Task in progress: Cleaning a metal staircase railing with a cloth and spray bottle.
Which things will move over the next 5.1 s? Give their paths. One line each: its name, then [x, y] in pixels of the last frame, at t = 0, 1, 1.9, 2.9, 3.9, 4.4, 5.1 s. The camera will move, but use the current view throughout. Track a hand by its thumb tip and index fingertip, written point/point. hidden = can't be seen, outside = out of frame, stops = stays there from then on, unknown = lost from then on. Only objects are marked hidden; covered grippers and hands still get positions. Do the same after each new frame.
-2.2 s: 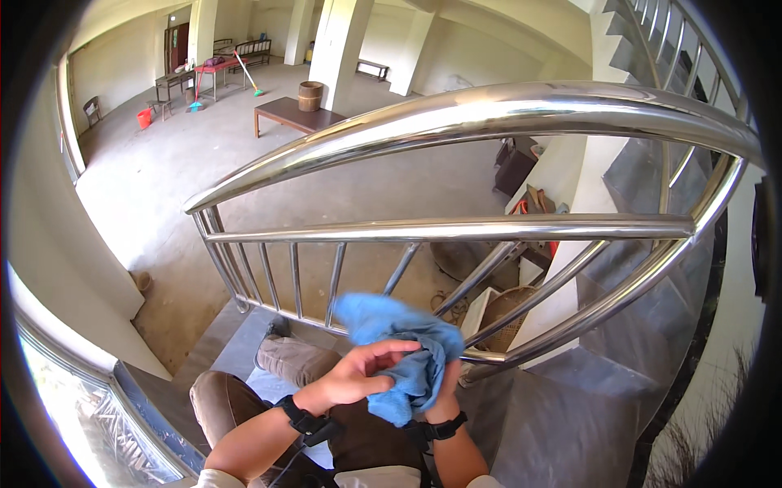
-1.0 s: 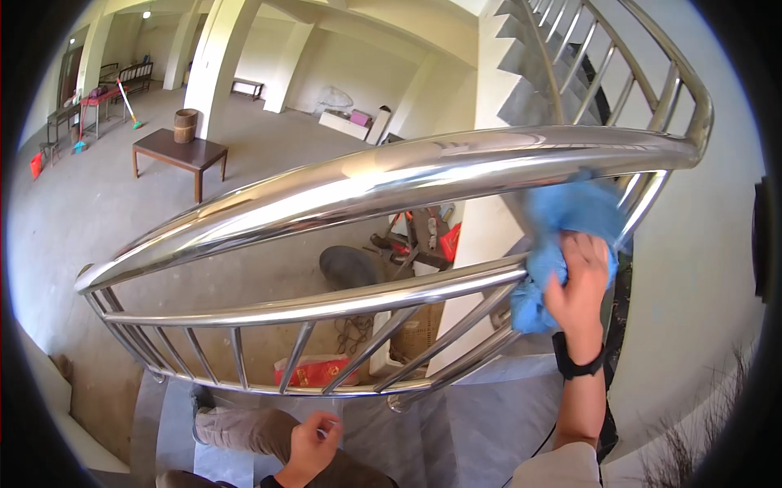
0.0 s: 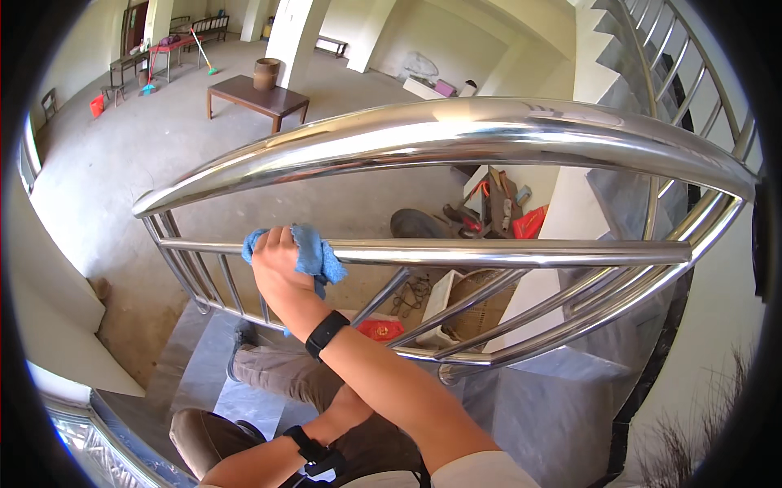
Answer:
blue cleaning cloth: [303, 256] [370, 363] [320, 339] [369, 350] [333, 363] [380, 359] [356, 381]
left hand: [385, 387]/[386, 376] [343, 381]/[374, 347] [287, 332]/[332, 311] [363, 362]/[355, 338] [362, 373]/[362, 345] [327, 343]/[350, 334] [350, 376]/[364, 353]
right hand: [272, 255]/[277, 247] [411, 339]/[401, 297] [355, 407]/[363, 390] [436, 337]/[431, 337] [398, 368]/[381, 357] [461, 346]/[449, 326] [430, 366]/[401, 351]

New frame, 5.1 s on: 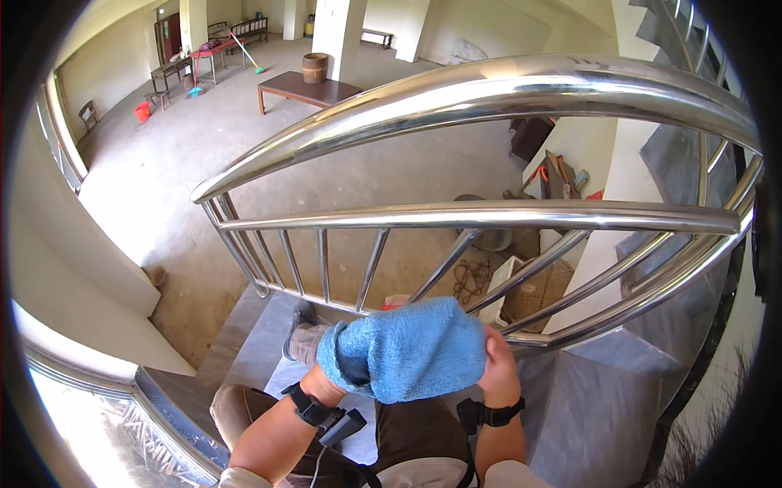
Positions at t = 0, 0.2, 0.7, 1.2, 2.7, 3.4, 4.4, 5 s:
blue cleaning cloth: [409, 351] [431, 343] [469, 348] [486, 349] [460, 345] [490, 309] [441, 361] [469, 351]
left hand: [404, 346]/[419, 323] [403, 323]/[424, 314] [383, 303]/[407, 304] [381, 319]/[394, 309] [419, 338]/[421, 292] [426, 349]/[443, 340] [418, 368]/[441, 337] [435, 353]/[431, 341]
right hand: [485, 337]/[457, 322] [525, 330]/[514, 303] [559, 333]/[577, 302] [580, 339]/[599, 321] [527, 345]/[510, 314] [561, 271]/[540, 256] [496, 381]/[490, 330] [509, 347]/[502, 328]

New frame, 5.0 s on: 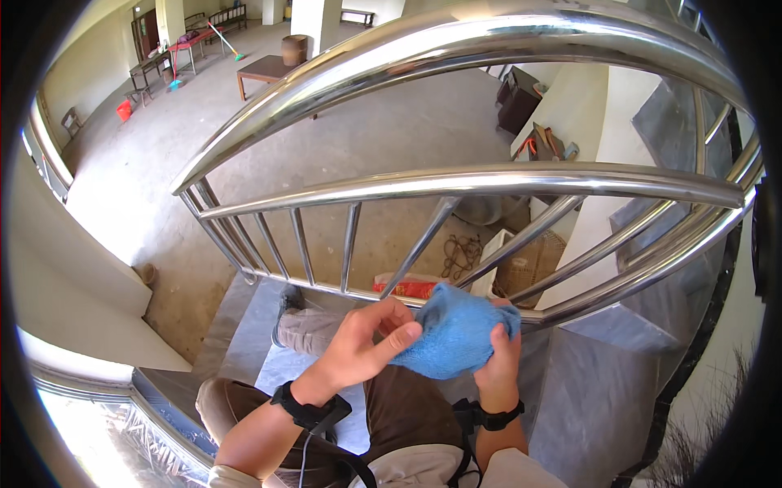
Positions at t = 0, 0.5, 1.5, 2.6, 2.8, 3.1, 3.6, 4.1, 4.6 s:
blue cleaning cloth: [455, 332] [437, 334] [441, 343] [550, 302] [646, 259] hidden [662, 97] [377, 106] [265, 136]
left hand: [417, 336]/[414, 322] [417, 329]/[408, 275] [417, 333]/[411, 301] [433, 346]/[448, 293] [471, 357]/[488, 307] [474, 325]/[486, 321] [462, 317]/[471, 343] [493, 337]/[485, 357] [480, 339]/[487, 338]
right hand: [498, 327]/[491, 305] [490, 308]/[468, 294] [506, 310]/[465, 295] [545, 302]/[522, 282] [643, 268]/[644, 244] unknown

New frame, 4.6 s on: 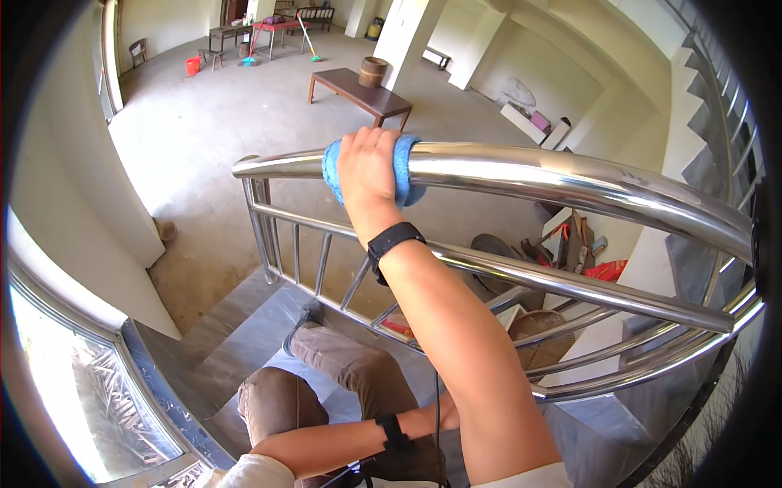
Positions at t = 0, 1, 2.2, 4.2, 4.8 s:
blue cleaning cloth: [370, 171] [481, 303] [553, 211] [351, 239] [606, 309]
left hand: [496, 400]/[498, 400] outside outside outside outside
right hand: [359, 156]/[367, 139] [519, 293]/[509, 272] [577, 197]/[560, 162] [349, 224]/[353, 223] [624, 325]/[634, 285]

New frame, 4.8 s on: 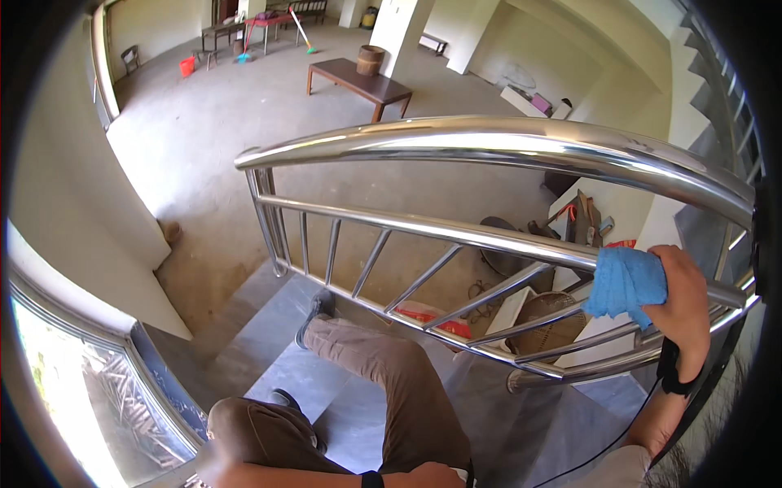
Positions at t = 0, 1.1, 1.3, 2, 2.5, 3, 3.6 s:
blue cleaning cloth: [626, 282] [341, 216] [330, 215] [527, 342] [468, 277] [463, 278] [431, 303]
left hand: outside [416, 386]/[404, 375] [364, 280]/[358, 280] [419, 324]/[410, 329] [389, 357]/[381, 360] [393, 342]/[380, 347] [394, 358]/[384, 352]
right hand: [644, 298]/[652, 256] [348, 210]/[351, 205] [333, 218]/[335, 206] [539, 351]/[526, 319] [486, 275]/[488, 266] [473, 281]/[477, 268] [439, 297]/[443, 290]

